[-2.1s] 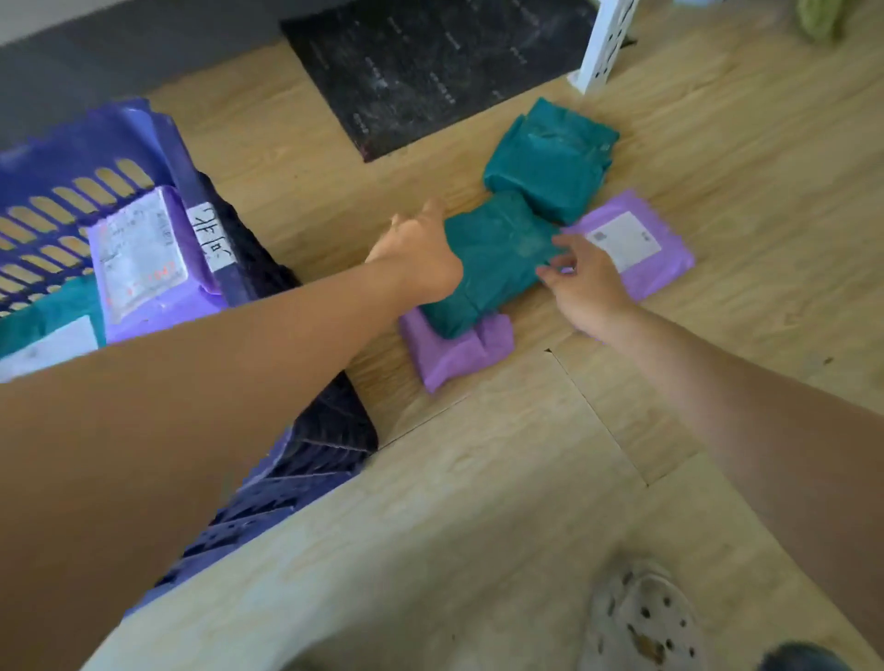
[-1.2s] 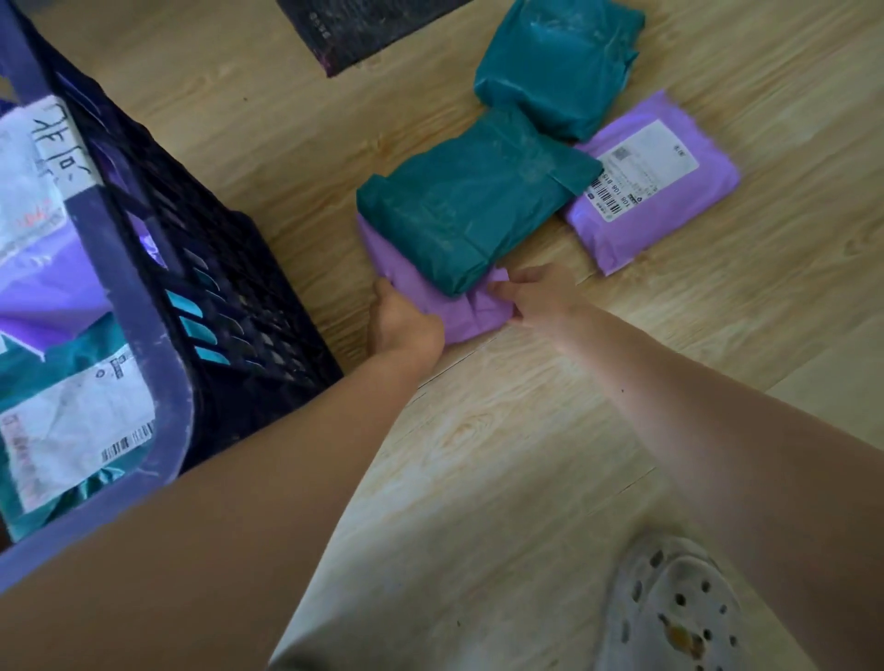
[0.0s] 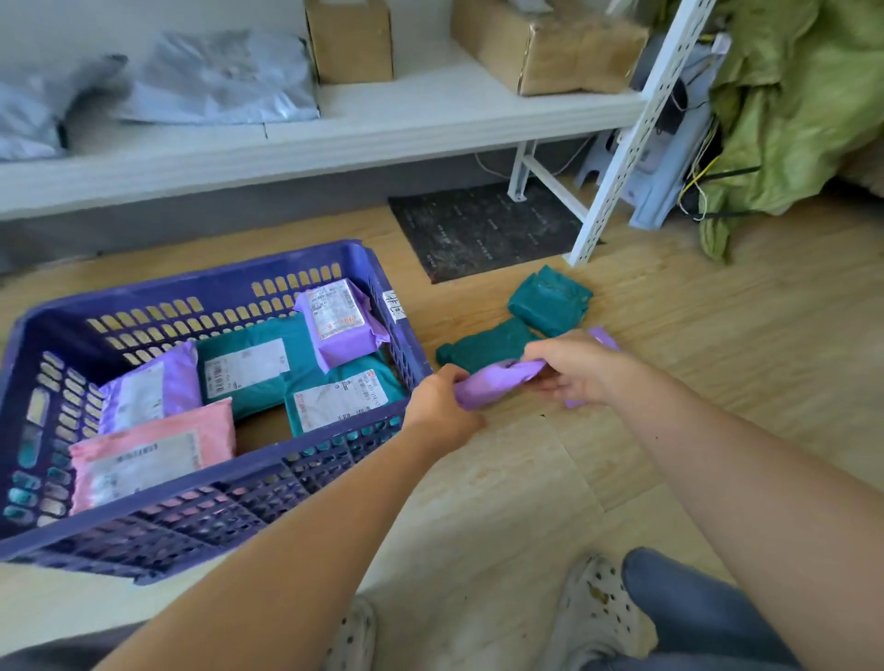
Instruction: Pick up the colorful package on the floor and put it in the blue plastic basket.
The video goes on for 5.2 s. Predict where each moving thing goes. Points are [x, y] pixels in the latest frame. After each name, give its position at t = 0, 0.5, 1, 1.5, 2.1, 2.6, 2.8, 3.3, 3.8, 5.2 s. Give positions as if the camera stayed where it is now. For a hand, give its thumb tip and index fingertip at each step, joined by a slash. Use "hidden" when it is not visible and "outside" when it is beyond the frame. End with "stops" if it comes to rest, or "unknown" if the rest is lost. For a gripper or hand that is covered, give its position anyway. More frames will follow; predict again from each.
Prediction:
purple mailer package: [497, 382] [386, 339] [183, 302] [202, 399] [212, 439] [219, 442] [221, 431] [296, 405] [346, 402] [352, 382]
left hand: [481, 414]/[470, 379] [342, 350]/[336, 341] [112, 343]/[129, 344] [151, 434]/[115, 451] [151, 475]/[139, 466] [159, 460]/[149, 469] [155, 441]/[139, 456] [218, 398]/[198, 414] [286, 427]/[284, 428] [530, 316]/[530, 295]
right hand: [525, 362]/[521, 361] [433, 280]/[441, 291] [284, 335]/[299, 310] [278, 398]/[276, 400] [276, 432]/[280, 431] [267, 418]/[278, 425] [265, 399]/[280, 405] [340, 376]/[354, 378] [350, 392]/[368, 380] [574, 320]/[578, 318]

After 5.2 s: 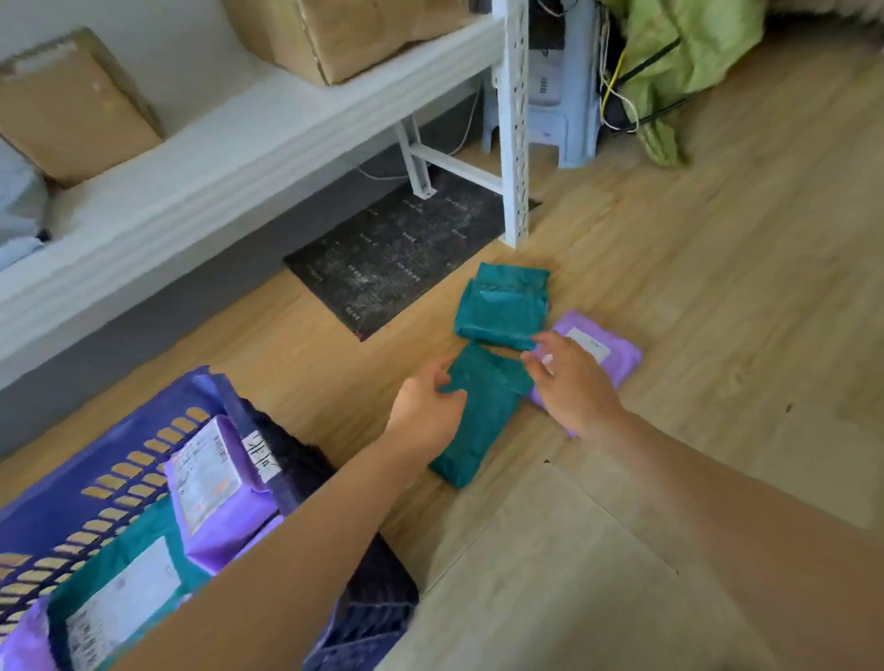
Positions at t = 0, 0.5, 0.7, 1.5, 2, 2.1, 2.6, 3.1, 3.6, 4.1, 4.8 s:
purple mailer package: [594, 353] [594, 353] [576, 368] [612, 354] [603, 398] [597, 411] [380, 538] [69, 582] [62, 586] [183, 651] [199, 663]
left hand: [459, 380]/[450, 344] [560, 425]/[566, 415] [574, 423]/[572, 416] [586, 409]/[579, 399] [551, 375]/[566, 324] [533, 390]/[548, 328] [183, 606]/[229, 568] outside outside outside outside
right hand: [525, 349]/[531, 337] [590, 392]/[614, 385] [582, 400]/[599, 402] [627, 382]/[629, 374] [666, 359]/[661, 358] [667, 363]/[656, 368] [245, 587]/[264, 628] outside outside outside/[118, 644] outside

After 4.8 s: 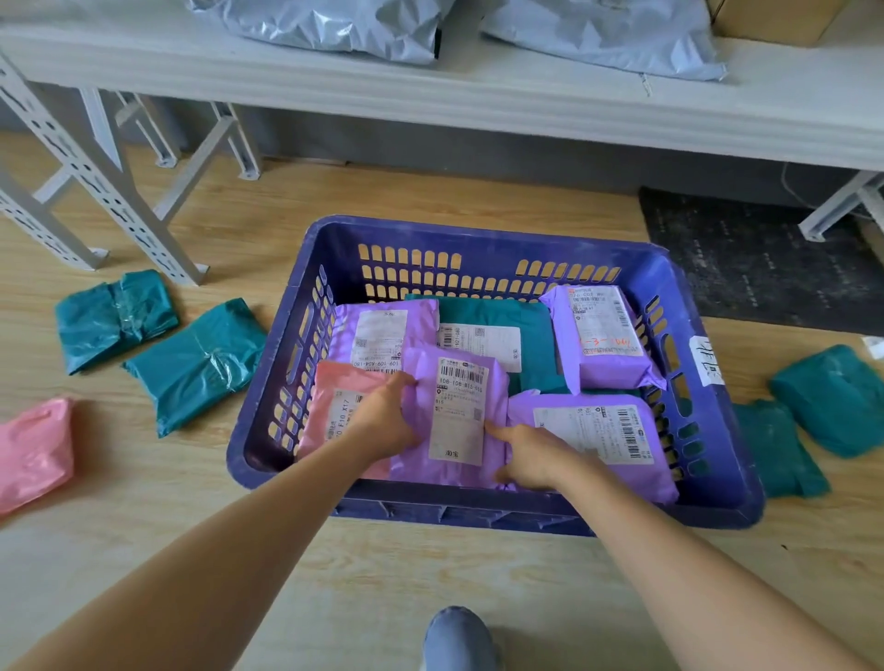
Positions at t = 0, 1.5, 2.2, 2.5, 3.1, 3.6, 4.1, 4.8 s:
purple mailer package: [450, 415] [441, 445] stops
long teal mailer package: [776, 448] [776, 448] [776, 448] [768, 462] [832, 495] outside outside [824, 306]
left hand: [416, 412]/[418, 382] outside [743, 438]/[746, 409] [727, 436]/[710, 414] [800, 461]/[769, 436] outside outside outside/[811, 394]
right hand: [496, 475]/[478, 415] outside [802, 508]/[801, 502] [778, 492]/[765, 488] [849, 499]/[830, 494] outside outside [726, 436]/[748, 328]

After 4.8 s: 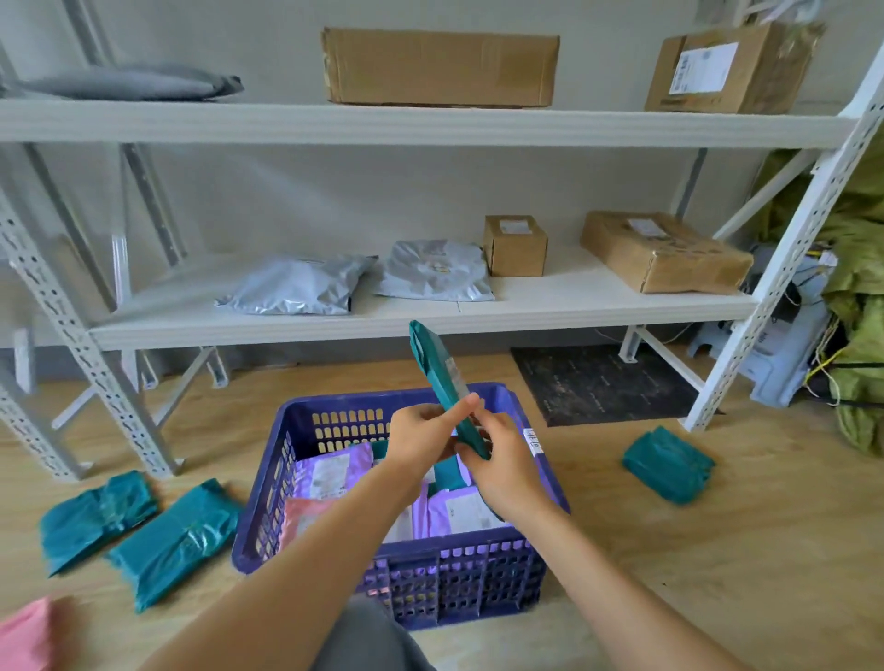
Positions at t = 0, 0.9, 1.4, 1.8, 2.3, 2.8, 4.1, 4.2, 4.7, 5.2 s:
long teal mailer package: [447, 385] [404, 453] [409, 465] [416, 465] [421, 467] [417, 465] [392, 457] [394, 455] [402, 453] [412, 449]
left hand: [474, 397]/[470, 413] [368, 440]/[371, 440] [384, 476]/[383, 465] [385, 480]/[385, 463] [393, 483]/[383, 456] [398, 490]/[391, 493] [357, 474]/[343, 480] [356, 468]/[343, 470] [366, 461]/[351, 454] [443, 405]/[430, 384]
right hand: [459, 438]/[458, 399] [447, 479]/[450, 466] [437, 480]/[444, 467] [446, 484]/[452, 468] [454, 492]/[460, 470] [454, 498]/[459, 496] [433, 455]/[440, 448] [431, 456]/[442, 452] [439, 461]/[444, 443] [509, 409]/[509, 388]

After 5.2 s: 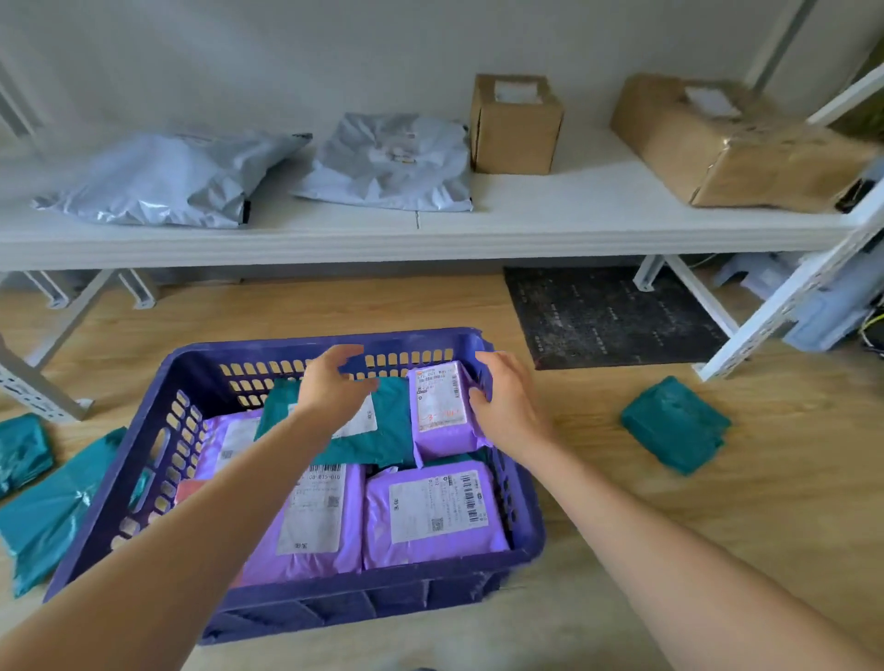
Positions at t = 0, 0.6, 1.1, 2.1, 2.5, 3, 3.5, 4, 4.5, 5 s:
square teal mailer package: [674, 423] [674, 423] [674, 423] [666, 427] [691, 408] [594, 372] [403, 376] [330, 432] [320, 480] [327, 496]
left hand: [375, 376]/[361, 341] [647, 375]/[640, 343] [650, 425]/[643, 398] [636, 420]/[630, 410] [653, 394]/[646, 381] [521, 364]/[533, 336] [298, 418]/[324, 357] [240, 452]/[265, 382] [260, 490]/[267, 431] [280, 528]/[284, 477]
right hand: [473, 385]/[477, 351] [705, 393]/[724, 368] [703, 452]/[720, 442] [701, 453]/[698, 450] [743, 410]/[745, 409] [659, 386]/[662, 351] [441, 391]/[468, 324] [359, 396]/[390, 378] [349, 425]/[377, 423] [348, 517]/[377, 456]

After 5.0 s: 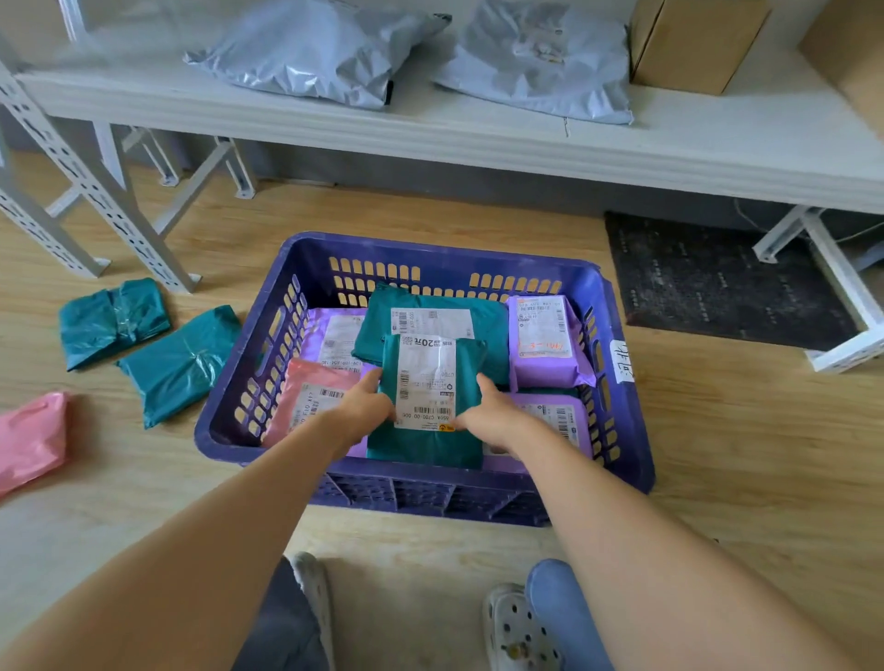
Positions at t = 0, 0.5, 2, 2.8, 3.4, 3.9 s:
pink mailer package: [30, 441] [30, 441] [30, 441] [30, 441] [30, 441] [13, 453]

